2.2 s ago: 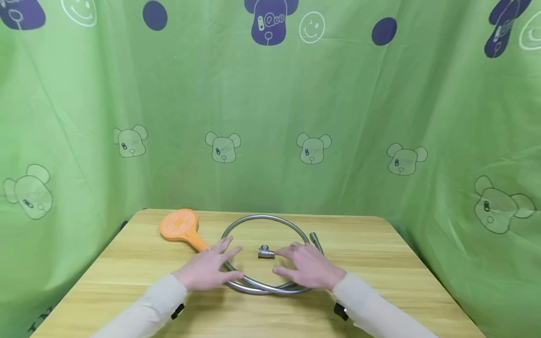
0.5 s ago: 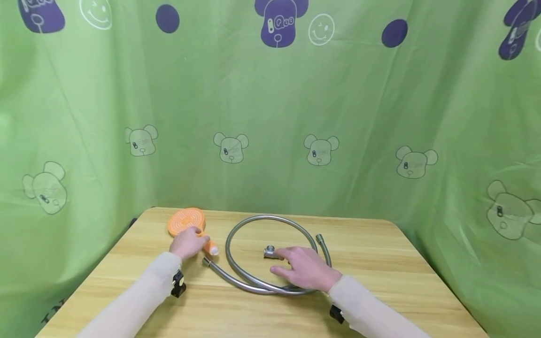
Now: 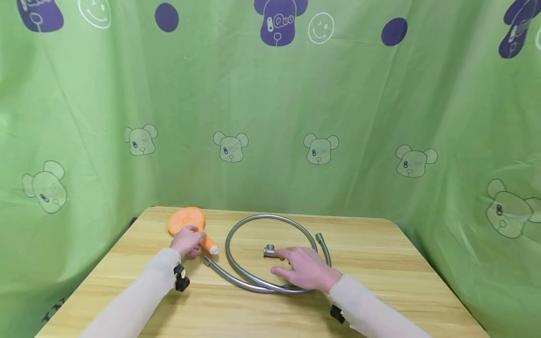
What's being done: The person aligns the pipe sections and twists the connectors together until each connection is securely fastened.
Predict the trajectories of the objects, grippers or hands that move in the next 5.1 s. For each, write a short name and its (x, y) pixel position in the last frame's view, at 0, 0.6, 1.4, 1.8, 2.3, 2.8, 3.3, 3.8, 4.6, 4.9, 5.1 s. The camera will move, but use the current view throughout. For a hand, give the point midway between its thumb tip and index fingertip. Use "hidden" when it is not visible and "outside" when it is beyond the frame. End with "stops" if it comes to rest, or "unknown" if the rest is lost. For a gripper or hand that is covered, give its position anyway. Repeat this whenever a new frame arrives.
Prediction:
right hand: (285, 259) (285, 263) (272, 263) (264, 261) (257, 259) (253, 260) (249, 259) (243, 260) (231, 269) (228, 274) (228, 276)

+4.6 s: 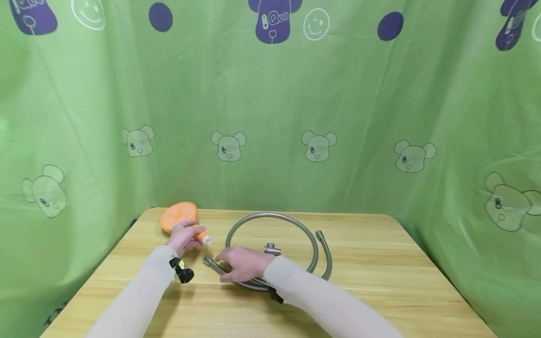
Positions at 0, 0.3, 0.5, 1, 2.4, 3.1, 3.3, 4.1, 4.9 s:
right hand: (231, 268) (229, 273) (228, 275) (229, 271) (233, 269) (232, 265) (232, 265) (232, 264) (225, 254)

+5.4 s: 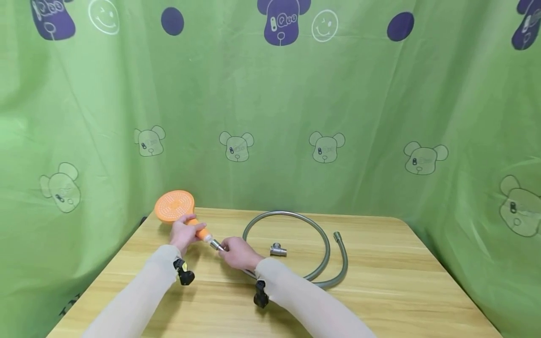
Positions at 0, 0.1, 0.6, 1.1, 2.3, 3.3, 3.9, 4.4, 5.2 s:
right hand: (233, 252) (233, 252) (232, 248) (232, 247) (234, 245) (233, 242) (233, 237) (235, 235) (231, 241)

